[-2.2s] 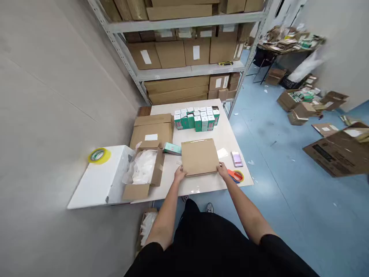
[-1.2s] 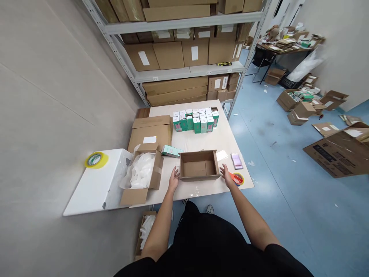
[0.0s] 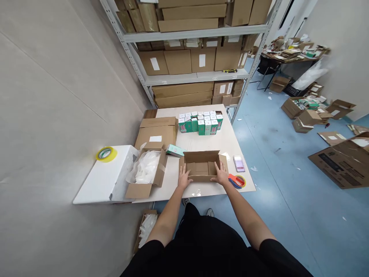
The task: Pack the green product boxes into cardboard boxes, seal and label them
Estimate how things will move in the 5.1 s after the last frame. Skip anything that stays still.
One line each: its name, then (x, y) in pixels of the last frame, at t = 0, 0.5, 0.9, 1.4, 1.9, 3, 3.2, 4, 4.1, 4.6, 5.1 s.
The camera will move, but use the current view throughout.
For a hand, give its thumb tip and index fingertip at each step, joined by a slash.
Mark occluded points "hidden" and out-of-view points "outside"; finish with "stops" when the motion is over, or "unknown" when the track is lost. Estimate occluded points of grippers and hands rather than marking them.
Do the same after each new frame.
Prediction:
small brown cardboard box: (202, 166) (199, 171) (200, 172) (201, 173) (201, 175) (193, 174) (194, 172) (189, 176) (188, 176) (197, 172) (200, 167)
white foam padding sheet: hidden hidden hidden hidden hidden hidden (158, 166) (156, 156) (157, 157) (197, 157) (202, 170)
left hand: (195, 180)/(192, 173) (193, 190)/(191, 188) (193, 190)/(192, 189) (190, 189)/(191, 189) (191, 190)/(190, 189) (178, 193)/(179, 186) (178, 191)/(179, 184) (175, 194)/(175, 191) (175, 194)/(174, 191) (184, 186)/(184, 185) (189, 184)/(188, 180)
right hand: (208, 179)/(214, 162) (206, 168)/(205, 157) (202, 163)/(202, 153) (199, 152)/(201, 154) (199, 155)/(201, 150) (145, 171)/(144, 161) (145, 170)/(145, 166) (147, 160)/(144, 162) (151, 160)/(149, 161) (191, 164)/(189, 165) (204, 168)/(206, 162)

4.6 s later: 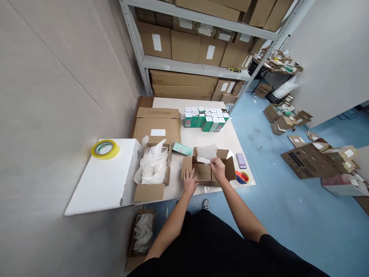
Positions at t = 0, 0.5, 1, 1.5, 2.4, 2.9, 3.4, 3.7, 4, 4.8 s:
small brown cardboard box: (208, 169) (211, 164) (213, 166) (213, 166) (213, 166) (213, 166) (213, 166) (214, 165) (213, 166) (198, 165)
green product box: (183, 149) (183, 149) (183, 149) (181, 150) (189, 150) (181, 132) (199, 146) (202, 162) stops
white foam padding sheet: (206, 154) (208, 166) (209, 171) stops
left hand: (197, 184)/(197, 182) (201, 181)/(201, 177) (189, 159)/(186, 154) unknown
right hand: (212, 162)/(209, 163) (219, 166)/(219, 159) (209, 148)/(207, 144) (179, 140)/(178, 143) (187, 140)/(186, 142) (193, 131)/(192, 130) (222, 145)/(218, 143) (233, 156)/(231, 152) (236, 158)/(232, 154) (203, 165)/(198, 159)

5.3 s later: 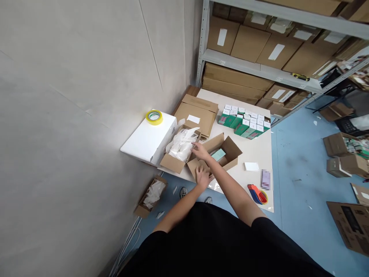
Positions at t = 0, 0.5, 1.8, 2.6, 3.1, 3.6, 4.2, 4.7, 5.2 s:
small brown cardboard box: (214, 158) (214, 153) (212, 155) (230, 166) (229, 167) (231, 164) (228, 166) (231, 163) (229, 161)
small white foam padding piece: hidden (184, 139) (219, 151) (246, 168) (246, 168) (246, 168) (246, 168) (246, 168) hidden
left hand: (212, 175)/(211, 174) (210, 174)/(210, 164) (212, 176)/(214, 174) (212, 164)/(208, 152) (212, 183)/(214, 165) (217, 176)/(214, 165) (208, 171)/(212, 161) (214, 166)/(211, 157) (215, 161)/(215, 147)
right hand: (191, 150)/(190, 143) (182, 145)/(182, 140) (221, 158)/(222, 152) (256, 175)/(258, 168) (245, 182)/(248, 172) (249, 180)/(244, 174) (247, 187)/(244, 175) (247, 183)/(248, 173) (246, 176)/(254, 174)

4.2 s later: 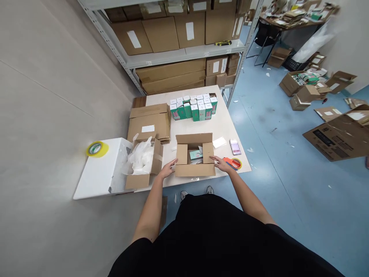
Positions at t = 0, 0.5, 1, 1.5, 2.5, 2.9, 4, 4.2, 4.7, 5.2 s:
orange and blue tape dispenser: (233, 163) (233, 163) (233, 163) (233, 163) (230, 160) (230, 158) (199, 152) stops
left hand: (176, 170)/(178, 159) (178, 163)/(175, 156) (180, 158)/(173, 146) (186, 146)/(185, 137) (188, 164)/(185, 153) (188, 163)/(185, 152) (191, 164)/(191, 154) (190, 162)/(191, 155) (193, 147)/(194, 146) (188, 144)/(190, 145)
right hand: (214, 165)/(209, 156) (212, 162)/(212, 152) (212, 155)/(221, 150) (211, 155)/(219, 149) (229, 163)/(230, 161) (227, 160)/(230, 159) (199, 156)/(198, 152) (198, 158)/(198, 153) (197, 159)/(196, 155) (197, 152)/(198, 153)

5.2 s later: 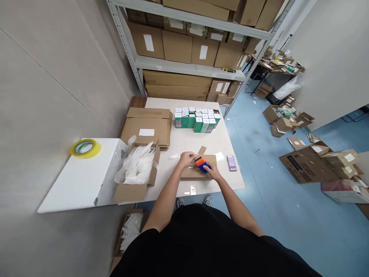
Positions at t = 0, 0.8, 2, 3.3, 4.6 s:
small brown cardboard box: (198, 168) (198, 168) (198, 168) (200, 164) (182, 162)
orange and blue tape dispenser: (202, 164) (200, 163) (199, 161) (231, 164) (185, 158)
left hand: (196, 156)/(197, 157) (173, 162)/(174, 163) (181, 166)/(180, 165) (183, 163)/(183, 165) (175, 155)/(171, 152)
right hand: (204, 165)/(203, 166) (199, 162)/(205, 164) (199, 160)/(204, 161) (229, 164)/(235, 164) (184, 156)/(192, 158)

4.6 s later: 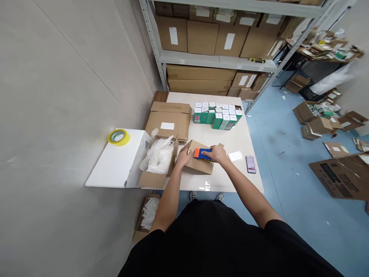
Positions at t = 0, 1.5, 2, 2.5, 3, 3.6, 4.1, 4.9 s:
small brown cardboard box: (199, 158) (214, 156) (204, 156) (218, 162) (222, 162) (215, 159) (206, 155) (214, 154)
orange and blue tape dispenser: (203, 154) (237, 159) (206, 153) (219, 158) (240, 161) (246, 165) (212, 153) (223, 152)
left hand: (193, 150)/(189, 147) (200, 150)/(196, 146) (193, 147)/(188, 146) (205, 156)/(202, 156) (206, 156)/(203, 156) (198, 154)/(197, 155) (197, 149)/(194, 147) (202, 149)/(202, 149)
right hand: (202, 152)/(210, 154) (234, 158)/(243, 162) (205, 152)/(212, 155) (216, 158)/(222, 158) (238, 162)/(243, 161) (245, 163)/(251, 167) (212, 151)/(218, 154) (222, 151)/(229, 151)

